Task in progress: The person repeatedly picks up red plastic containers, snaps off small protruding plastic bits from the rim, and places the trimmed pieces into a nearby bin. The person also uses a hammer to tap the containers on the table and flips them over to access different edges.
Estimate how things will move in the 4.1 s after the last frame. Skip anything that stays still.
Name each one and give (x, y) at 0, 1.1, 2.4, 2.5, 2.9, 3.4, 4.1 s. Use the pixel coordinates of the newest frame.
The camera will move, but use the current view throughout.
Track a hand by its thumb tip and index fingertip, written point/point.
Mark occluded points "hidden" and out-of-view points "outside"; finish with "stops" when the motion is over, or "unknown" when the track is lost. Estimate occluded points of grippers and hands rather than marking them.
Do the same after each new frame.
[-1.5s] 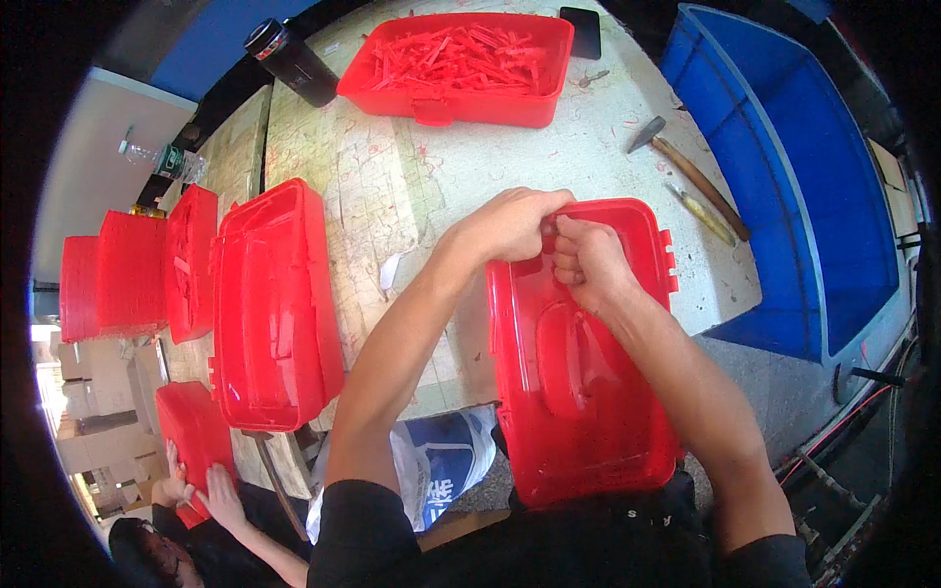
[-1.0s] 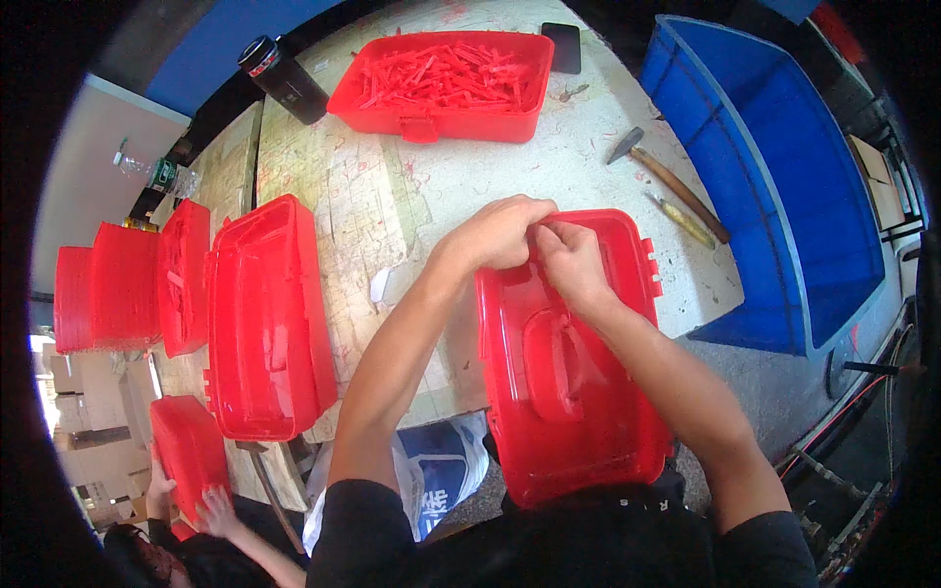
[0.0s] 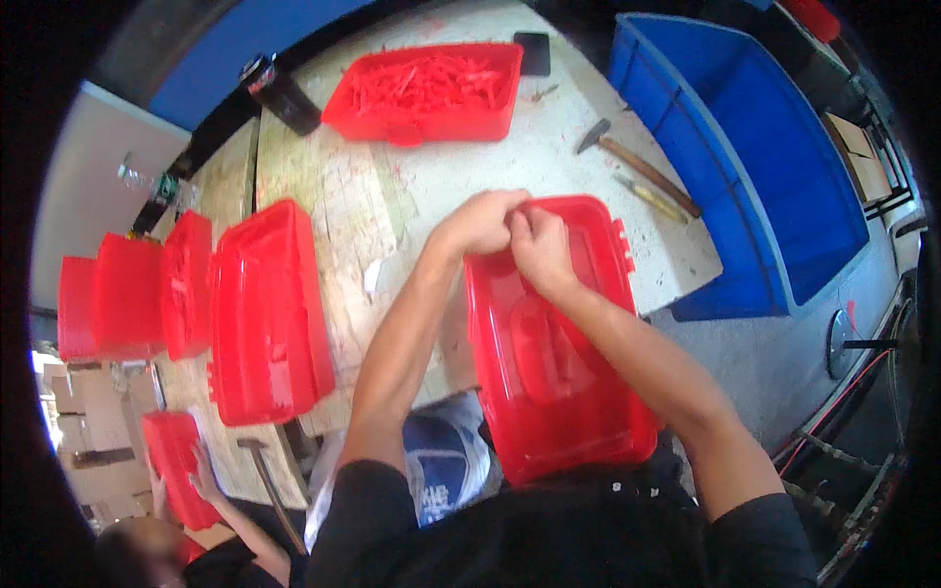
red plastic toolbox lid: (559, 343) (572, 337) (577, 333) stops
left hand: (503, 229)/(527, 211) (529, 235)/(525, 226) (530, 226)/(538, 209) (529, 225)/(539, 198) (537, 221)/(528, 204) (532, 217)/(535, 214) (528, 224)/(540, 212)
right hand: (516, 211)/(517, 222) (546, 234)/(546, 253) (575, 224)/(577, 214) (570, 218)/(569, 206) (569, 219)/(570, 208) (558, 217)/(572, 203) (557, 218)/(571, 208)

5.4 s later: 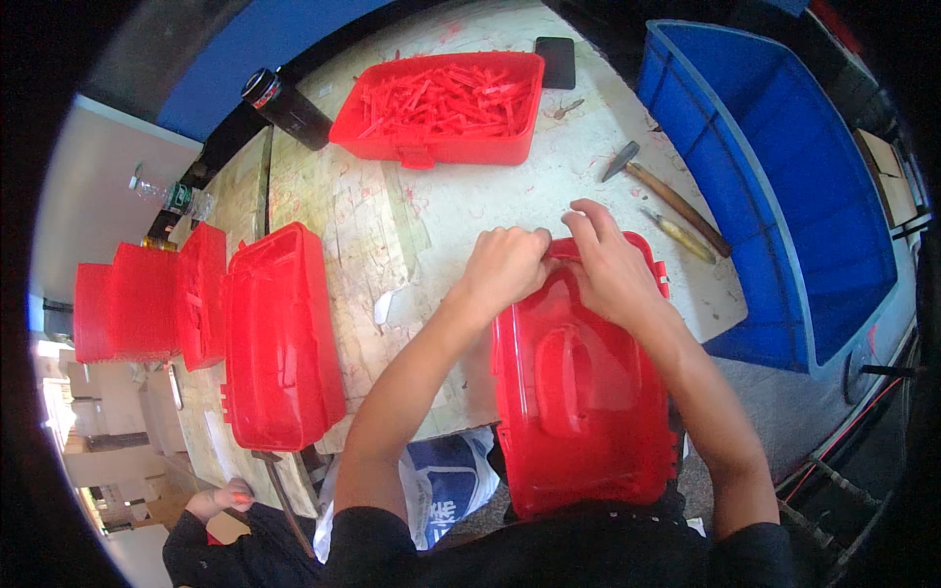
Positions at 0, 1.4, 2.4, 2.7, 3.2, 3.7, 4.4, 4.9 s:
red plastic toolbox lid: (582, 378) (590, 377) (569, 364) (554, 346) (515, 317) (547, 340) stops
yellow-handled trimming knife: (679, 235) (679, 235) (679, 235) (682, 239) (686, 246) (666, 315) (666, 312) (664, 307)
left hand: (549, 263)/(534, 254) (548, 256)/(538, 252) (533, 241)/(516, 240) (478, 252)/(461, 246) (567, 247)/(547, 220) (602, 259)/(597, 224) (600, 255)/(593, 234) (605, 257)/(588, 234)
right hand: (573, 255)/(579, 239) (566, 260)/(578, 267) (582, 265)/(584, 253) (586, 224)/(589, 225) (684, 257)/(684, 251) (666, 295)/(663, 322) (666, 302)/(667, 330) (670, 293)/(664, 314)

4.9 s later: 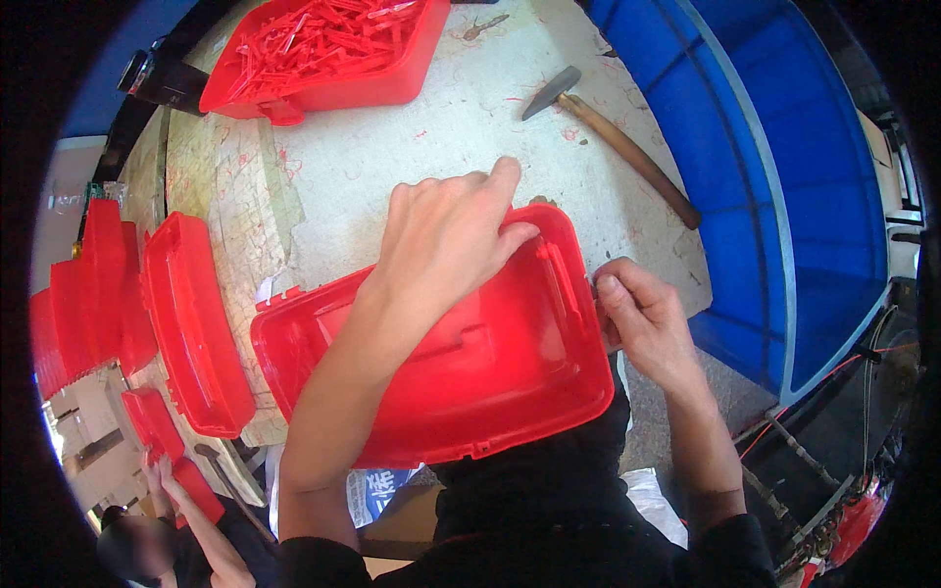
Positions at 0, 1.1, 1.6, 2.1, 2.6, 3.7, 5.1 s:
red plastic toolbox lid: (441, 341) (441, 342) (435, 357) (435, 362) (436, 355) (465, 353) (457, 365)
yellow-handled trimming knife: (600, 300) (619, 403) (600, 274) (617, 295) (640, 351) (610, 312) (582, 264)
left hand: (519, 226)/(495, 195) (517, 226)/(499, 196) (523, 214)/(508, 189) (518, 206)/(518, 180) (524, 224)/(505, 187) (507, 229)/(486, 203) (518, 236)/(495, 201)
right hand: (609, 278)/(600, 303) (624, 393)/(624, 397) (612, 277)/(625, 285) (634, 302)/(646, 312) (657, 337)/(647, 357) (600, 302)/(598, 330) (577, 278)/(602, 269)

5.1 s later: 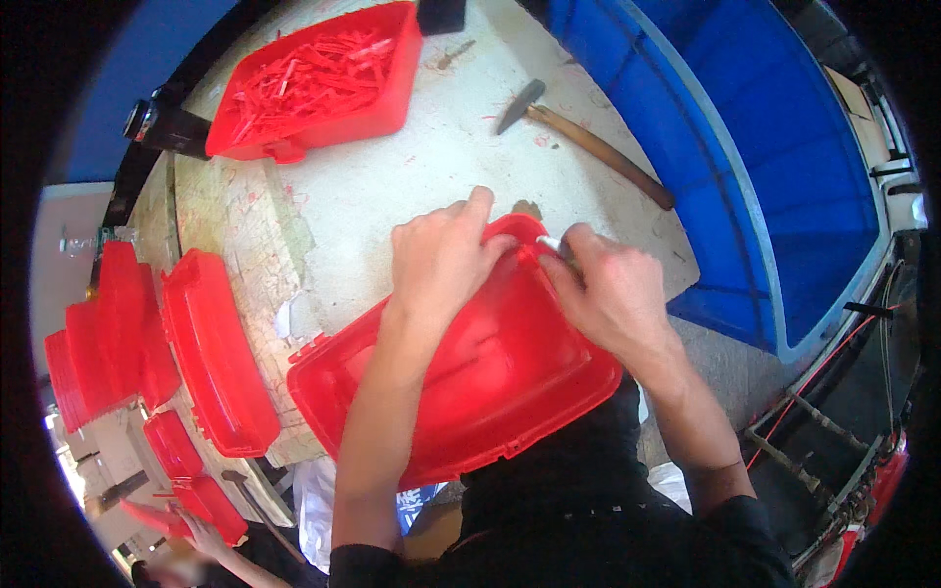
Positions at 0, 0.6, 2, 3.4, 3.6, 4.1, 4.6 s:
red plastic toolbox lid: (463, 360) (378, 327) (416, 367) (434, 353) (436, 355) (431, 356) (403, 332)
yellow-handled trimming knife: (563, 253) (711, 344) (563, 355) (607, 337) (609, 359) (633, 360) (657, 362)
left hand: (506, 239)/(482, 210) (288, 244)/(276, 245) (473, 268)/(439, 262) (463, 246)/(455, 233) (478, 259)/(459, 240) (479, 274)/(457, 246) (405, 242)/(380, 229)
right hand: (562, 267)/(585, 258) (693, 348)/(704, 337) (561, 352)/(566, 376) (598, 347)/(613, 363) (600, 370)/(616, 384) (597, 444)/(610, 439) (650, 315)/(646, 317)

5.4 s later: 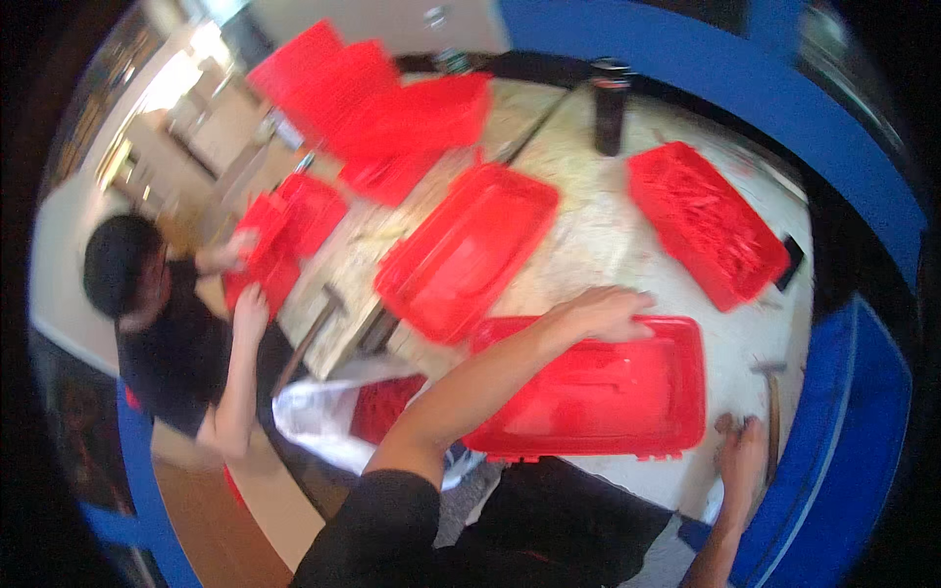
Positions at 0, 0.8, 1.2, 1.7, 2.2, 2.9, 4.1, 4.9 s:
red plastic toolbox lid: (581, 387) (588, 387) (588, 387) (588, 387) (628, 389) (608, 458) (636, 476) (620, 463)
red plastic carry handle: hidden hidden (357, 399) (634, 539) (749, 506) (654, 484) (796, 418) (673, 499)
left hand: (646, 314)/(640, 302) (419, 408)/(413, 406) (348, 398)/(346, 398) (589, 513)/(614, 463) (614, 339)/(630, 336) (554, 408)/(575, 409) (674, 495)/(683, 461) (588, 424)/(609, 425)
right hand: (738, 435)/(749, 426) (670, 517)/(671, 507) (626, 499)/(632, 484) (624, 549)/(629, 535) (750, 510)/(743, 489) (661, 461)/(658, 467) (775, 441)/(780, 432) (676, 507)/(664, 500)

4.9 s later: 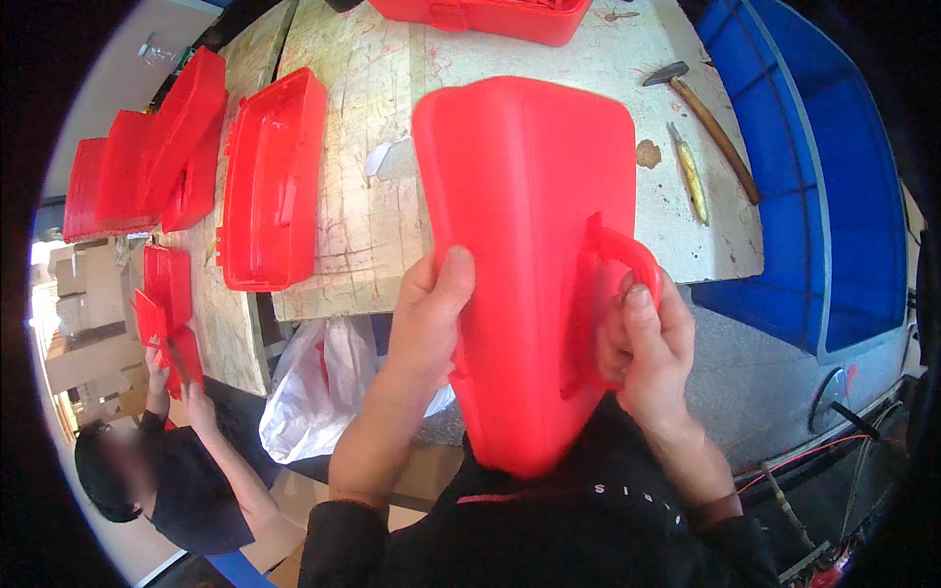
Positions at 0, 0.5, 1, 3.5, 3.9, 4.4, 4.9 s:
red plastic toolbox lid: (529, 272) (514, 295) (537, 291) (500, 233) (514, 214) (543, 229) (542, 243)
yellow-handled trimming knife: (688, 173) (688, 173) (688, 173) (688, 173) (688, 173) (661, 216) (617, 297)
red plastic carry handle: (632, 279) (612, 299) (618, 335) (513, 213) (507, 214) (521, 252) (586, 282)
left hand: (436, 255)/(479, 238) (468, 54)/(527, 67) (593, 163)/(601, 223) (424, 244)/(416, 232) (378, 248)/(379, 232) (450, 194)/(458, 187) (433, 265)/(453, 237)
right hand: (636, 290)/(613, 289) (660, 299)/(602, 326) (654, 356)/(612, 370) (564, 115)/(548, 103) (688, 148)/(691, 132) (665, 222)/(655, 207) (621, 306)/(627, 306)

